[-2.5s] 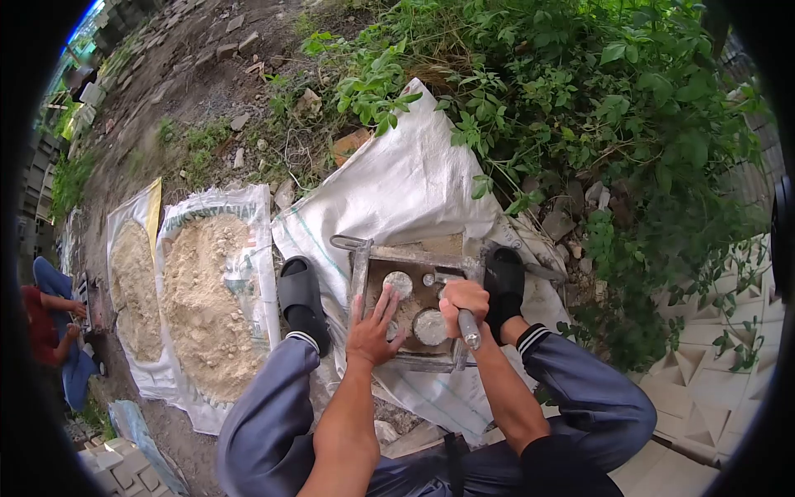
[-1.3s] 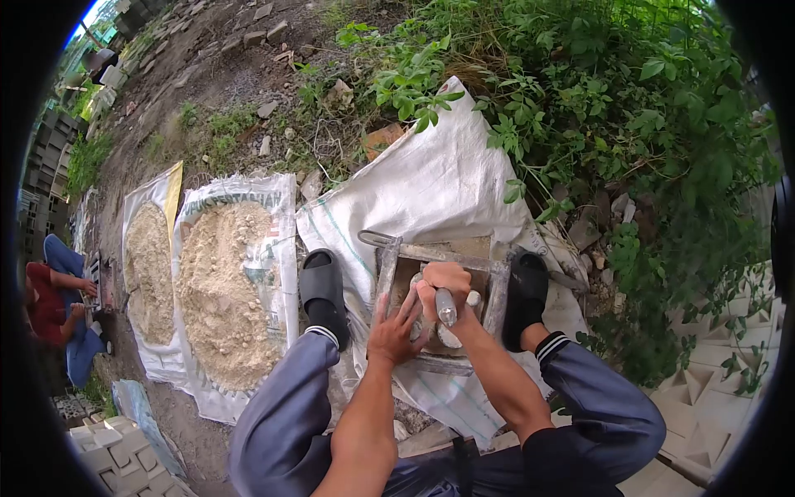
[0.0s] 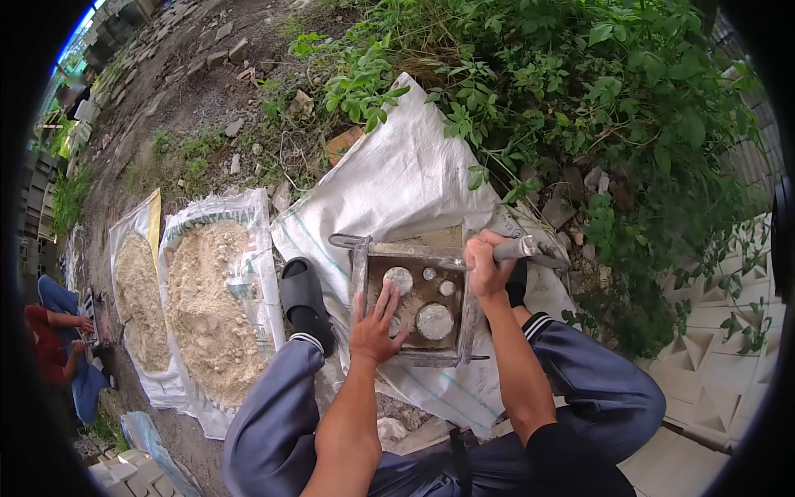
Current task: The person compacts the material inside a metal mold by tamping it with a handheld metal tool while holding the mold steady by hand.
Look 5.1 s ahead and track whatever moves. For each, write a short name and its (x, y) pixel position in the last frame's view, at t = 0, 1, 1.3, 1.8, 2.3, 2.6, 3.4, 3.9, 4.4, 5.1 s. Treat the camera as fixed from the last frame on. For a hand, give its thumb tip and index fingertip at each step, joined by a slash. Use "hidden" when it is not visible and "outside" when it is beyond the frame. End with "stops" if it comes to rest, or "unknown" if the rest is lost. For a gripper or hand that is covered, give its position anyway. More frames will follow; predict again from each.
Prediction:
metal tamping tool: (507, 250) (499, 284) (476, 297) (468, 284) (477, 280) (439, 278) (436, 260) (500, 272) (461, 264) (463, 269)
right hand: (473, 239)/(474, 262) (456, 285)/(461, 295) (439, 296)/(453, 301) (438, 265)/(446, 288) (446, 250)/(447, 276) (419, 254)/(424, 280) (396, 247)/(416, 269) (465, 253)/(463, 268) (422, 252)/(428, 261) (428, 256)/(431, 268)

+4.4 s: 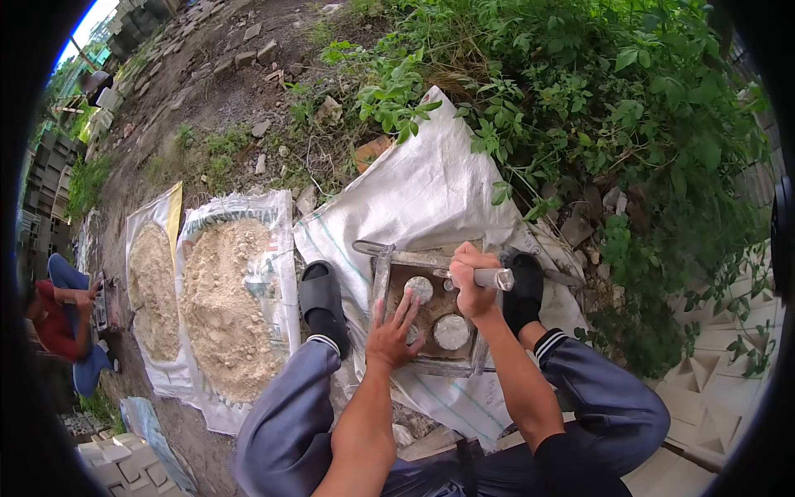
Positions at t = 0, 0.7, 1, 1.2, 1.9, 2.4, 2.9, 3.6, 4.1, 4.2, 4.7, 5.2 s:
metal tamping tool: (484, 277) (485, 282) (501, 280) (522, 292) (459, 286) (453, 268) (438, 284) (498, 296) (507, 315) (486, 307) (481, 312) (462, 308)
right hand: (448, 263)/(453, 272) (453, 267)/(455, 279) (472, 266)/(476, 278) (490, 273)/(487, 285) (441, 272)/(447, 282) (420, 259)/(428, 270) (405, 265)/(418, 278) (469, 277)/(475, 291) (479, 290)/(488, 298) (464, 288)/(473, 295) (455, 287)/(459, 295) (422, 273)/(430, 283)

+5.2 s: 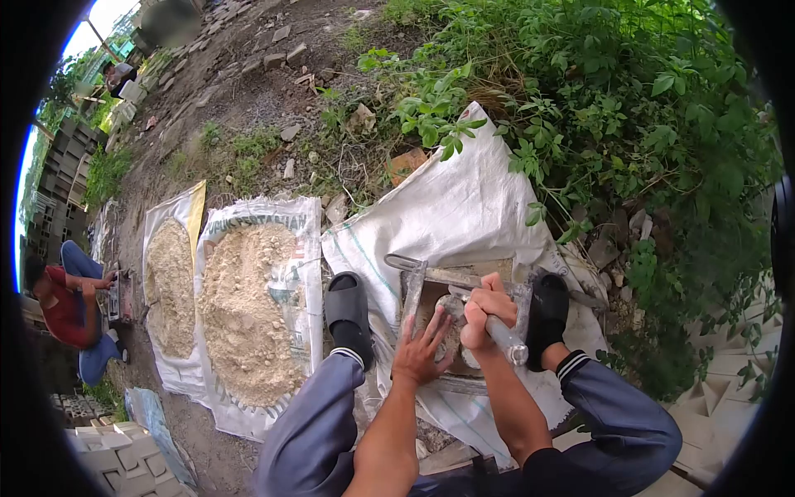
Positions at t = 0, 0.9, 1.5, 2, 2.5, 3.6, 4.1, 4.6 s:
metal tamping tool: (499, 332) (540, 313) (544, 321) (506, 299) (469, 322) (537, 313) (551, 290) (549, 312)
right hand: (463, 295)/(469, 305) (504, 288)/(505, 304) (523, 298)/(521, 310) (480, 287)/(485, 297) (446, 298)/(452, 307) (507, 293)/(506, 306) (526, 275)/(524, 293) (519, 284)/(518, 303)

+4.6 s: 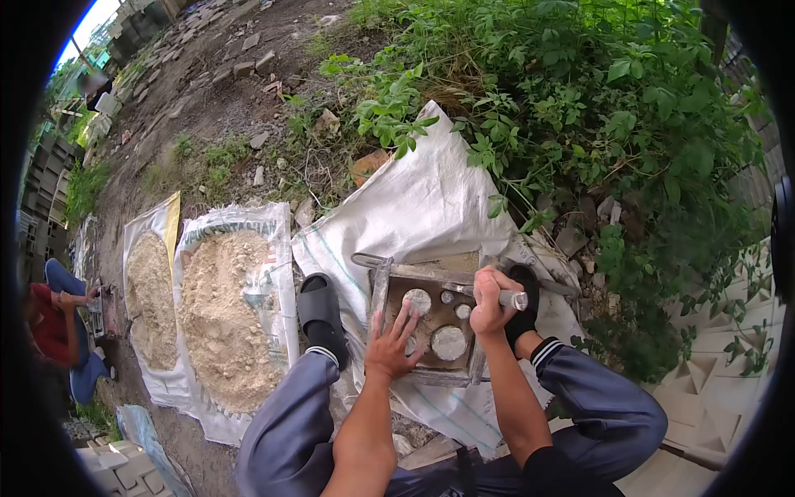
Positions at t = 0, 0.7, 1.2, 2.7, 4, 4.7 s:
metal tamping tool: (509, 298) (448, 282) (444, 294) (500, 304) (511, 288) (515, 285)
right hand: (477, 273)/(478, 291) (426, 266)/(431, 280) (419, 269)/(422, 282) (479, 283)/(481, 296) (484, 274)/(485, 288) (484, 266)/(480, 285)

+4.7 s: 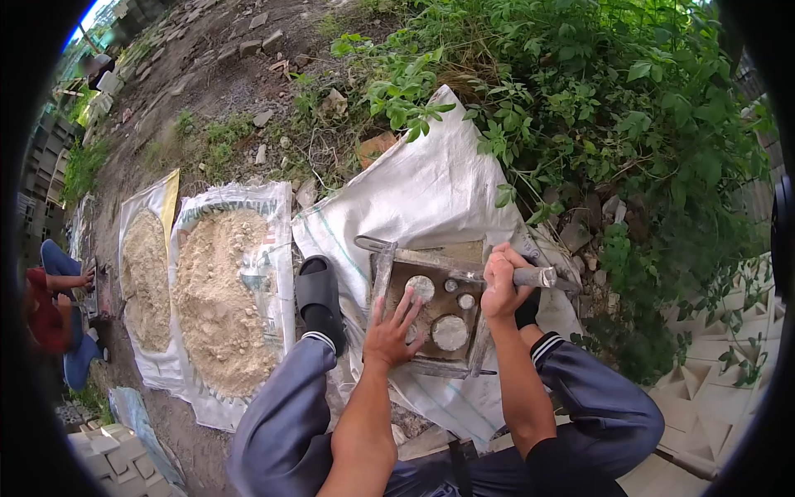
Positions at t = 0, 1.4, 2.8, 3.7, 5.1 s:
metal tamping tool: (525, 276) (413, 265) (460, 273) (514, 292) (540, 301)
right hand: (495, 255)/(489, 275) (384, 263)/(400, 273) (435, 258)/(441, 270) (496, 269)/(491, 283) (525, 281)/(512, 302)

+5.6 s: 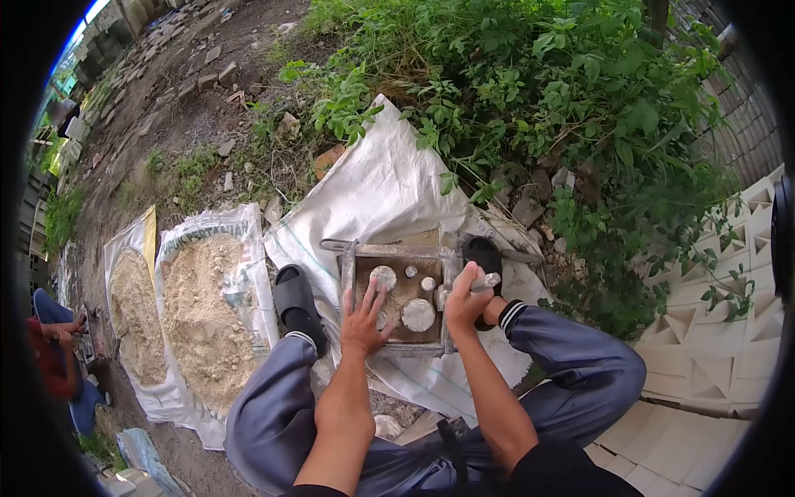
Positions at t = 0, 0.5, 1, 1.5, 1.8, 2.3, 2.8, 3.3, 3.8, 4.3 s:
metal tamping tool: (482, 282) (505, 302) (498, 290) (482, 320) (479, 340) (497, 348) (492, 267) (455, 259) (488, 269) (483, 254)
right hand: (469, 262)/(457, 279) (470, 279)/(472, 292) (458, 286)/(463, 293) (462, 294)/(463, 315) (464, 310)/(461, 330) (466, 315)/(464, 334) (464, 255)/(465, 262) (443, 237)/(446, 256) (470, 244)/(463, 263) (460, 235)/(461, 260)

